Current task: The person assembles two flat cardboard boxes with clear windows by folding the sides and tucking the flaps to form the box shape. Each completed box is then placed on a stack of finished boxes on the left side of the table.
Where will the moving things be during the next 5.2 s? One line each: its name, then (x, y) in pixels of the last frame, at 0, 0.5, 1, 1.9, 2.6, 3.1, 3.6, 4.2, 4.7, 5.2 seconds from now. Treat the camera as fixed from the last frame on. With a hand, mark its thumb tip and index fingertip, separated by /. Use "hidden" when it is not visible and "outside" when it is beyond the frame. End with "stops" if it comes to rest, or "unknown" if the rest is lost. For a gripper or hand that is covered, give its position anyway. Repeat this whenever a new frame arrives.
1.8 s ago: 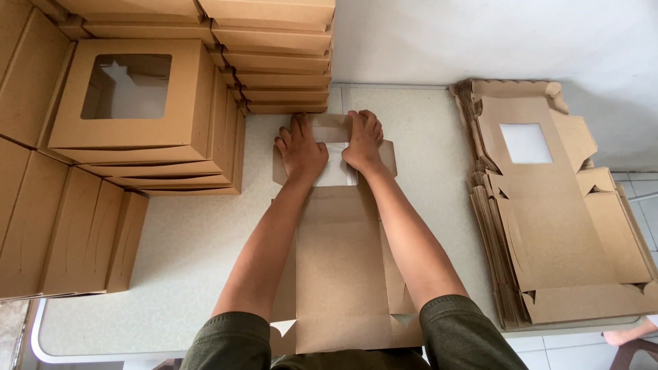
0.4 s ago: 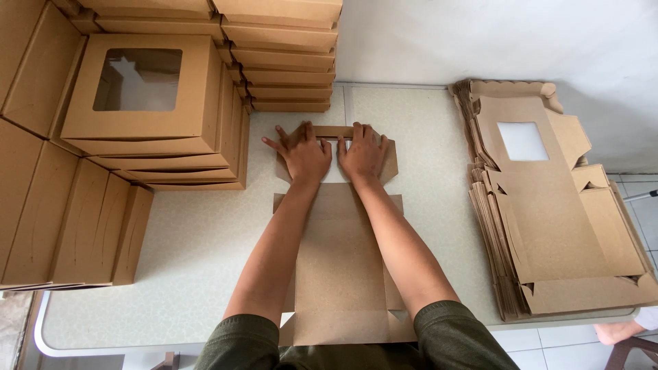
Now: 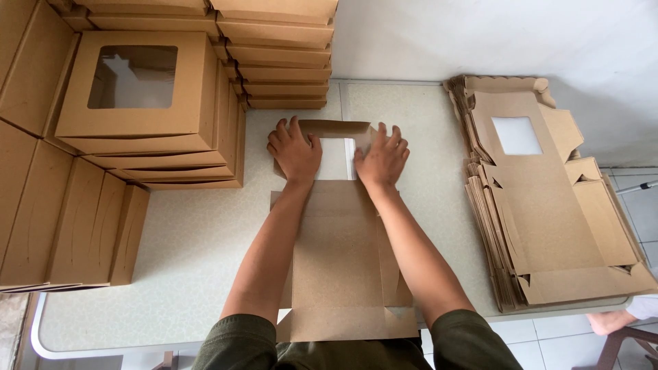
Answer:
brown cardboard box with clear window: (336, 222) (336, 222) (337, 221) (342, 219) (341, 215) (341, 213) (338, 210) (338, 209) (334, 201) (329, 201)
left hand: (309, 137)/(295, 120) (330, 139)/(324, 124) (355, 158)/(356, 144) (361, 159)/(356, 141) (357, 153)/(351, 137) (359, 159)/(349, 146) (361, 192)/(350, 144) (361, 189)/(351, 143) (359, 180)/(352, 147) (365, 209)/(353, 153)
right hand: (360, 151)/(381, 126) (357, 167)/(360, 147) (354, 182)/(354, 172) (376, 165)/(376, 156) (391, 148)/(392, 141) (374, 188)/(370, 181) (373, 200)/(372, 194) (373, 182)/(373, 176) (381, 227)/(378, 208) (371, 250)/(366, 236)

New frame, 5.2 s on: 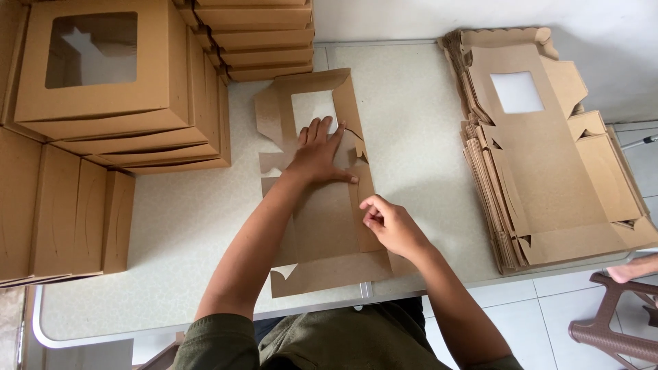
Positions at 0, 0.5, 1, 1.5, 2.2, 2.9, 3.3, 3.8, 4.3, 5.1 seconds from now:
brown cardboard box with clear window: (322, 177) (322, 177) (322, 176) (323, 177) (324, 178) (325, 175) (331, 176) (342, 184) stops
left hand: (359, 183)/(344, 124) (359, 186)/(346, 125) (360, 187)/(345, 125) (360, 185)/(346, 124) (372, 226)/(349, 169) (370, 266)/(358, 190) (375, 272)/(364, 193) (391, 279)/(376, 200) (301, 143)/(282, 118) (301, 137)/(301, 139)
right hand: (368, 224)/(362, 211) (384, 236)/(382, 224) (374, 192)/(379, 183) (393, 188)/(394, 182) (378, 269)/(378, 262) (393, 264)/(395, 260) (396, 227)/(395, 224) (370, 106)/(367, 100) (348, 119)/(344, 111) (326, 129)/(330, 105)

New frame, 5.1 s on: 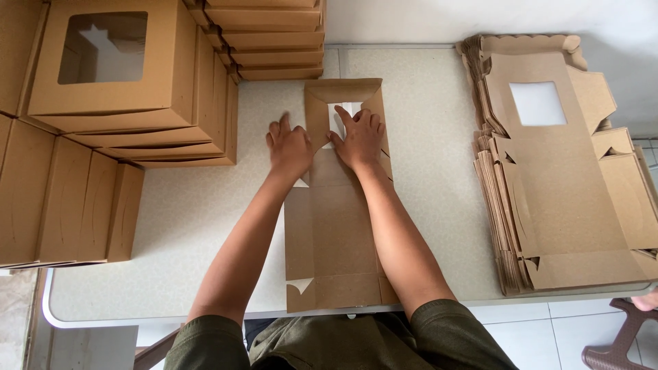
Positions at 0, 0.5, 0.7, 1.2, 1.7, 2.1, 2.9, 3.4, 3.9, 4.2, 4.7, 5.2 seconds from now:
brown cardboard box with clear window: (341, 188) (342, 189) (343, 189) (342, 191) (343, 190) (343, 190) (342, 191) (343, 190) (345, 183) (348, 182) stops
left hand: (305, 140)/(306, 142) (307, 123)/(310, 125) (304, 109)/(277, 90) (297, 97)/(264, 83) (281, 145)/(288, 152) (303, 175)/(307, 172) (309, 186)/(313, 187) (307, 166)/(310, 166) (293, 213)/(296, 206) (317, 207)/(314, 205) (324, 207)/(317, 201) (316, 236)/(317, 234)
right hand: (332, 134)/(338, 110) (331, 134)/(338, 111) (333, 135)/(339, 112) (332, 133)/(340, 112) (330, 134)/(339, 112) (332, 139)/(324, 130) (321, 171)/(321, 131) (320, 171)/(322, 130) (322, 160)/(325, 121) (323, 158)/(326, 120) (326, 175)/(331, 134) (325, 188)/(328, 143)

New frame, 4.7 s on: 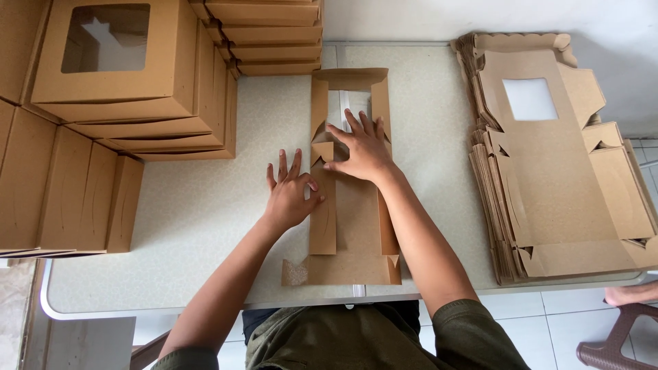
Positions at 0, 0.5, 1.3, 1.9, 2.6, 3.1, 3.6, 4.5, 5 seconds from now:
left hand: (321, 198)/(314, 193) (313, 226)/(314, 225) (313, 221)/(312, 221) (311, 182)/(311, 182) (298, 207)/(307, 194) (321, 267)/(316, 201) (325, 264)/(314, 229) (315, 275)/(315, 271) (313, 237)/(309, 235)
right hand: (323, 167)/(328, 127) (322, 180)/(325, 136) (322, 178)/(323, 138) (325, 179)/(323, 132) (323, 201)/(319, 182) (326, 211)/(323, 192) (333, 270)/(323, 202) stops

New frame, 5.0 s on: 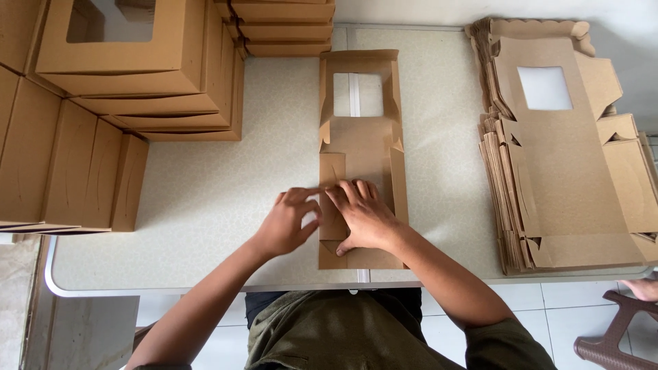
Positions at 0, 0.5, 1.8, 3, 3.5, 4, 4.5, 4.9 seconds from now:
brown cardboard box with clear window: (361, 157) (362, 161) (364, 155) (365, 154) (368, 150) (369, 146) stops
left hand: (320, 224)/(316, 221) (351, 196)/(351, 184) (406, 212)/(404, 201) (345, 191)/(349, 181) (358, 204)/(341, 192) (353, 203)/(340, 192) (354, 201)/(340, 193) (349, 219)/(338, 199)
right hand: (339, 257)/(330, 193) (404, 191)/(398, 183) (412, 231)/(416, 223) (420, 217)/(418, 216) (344, 252)/(364, 240) (341, 234)/(349, 242) (339, 229)/(349, 237) (336, 225)/(345, 227)

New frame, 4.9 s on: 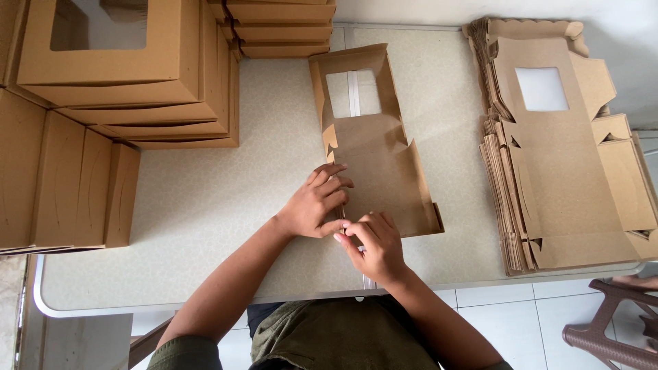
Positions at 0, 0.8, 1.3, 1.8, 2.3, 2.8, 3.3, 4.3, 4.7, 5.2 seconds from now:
brown cardboard box with clear window: (370, 150) (354, 158) (339, 165) (338, 163) (336, 158) (333, 163) (331, 160) (327, 158) (325, 158) (317, 162)
left hand: (353, 227)/(341, 207) (324, 214)/(315, 209) (344, 230)/(339, 205) (378, 233)/(365, 202) (380, 231)/(368, 205) (292, 166)/(284, 129) (285, 138)/(280, 151) (352, 222)/(350, 210) (354, 217)/(348, 208) (357, 213)/(353, 203)
right hand: (340, 234)/(349, 235) (419, 167)/(415, 160) (380, 163)/(376, 128) (382, 161)/(373, 153) (377, 171)/(369, 172) (377, 173)/(369, 173) (378, 172)/(370, 177) (374, 179)/(365, 180) (371, 181)/(361, 182) (368, 188)/(358, 189)

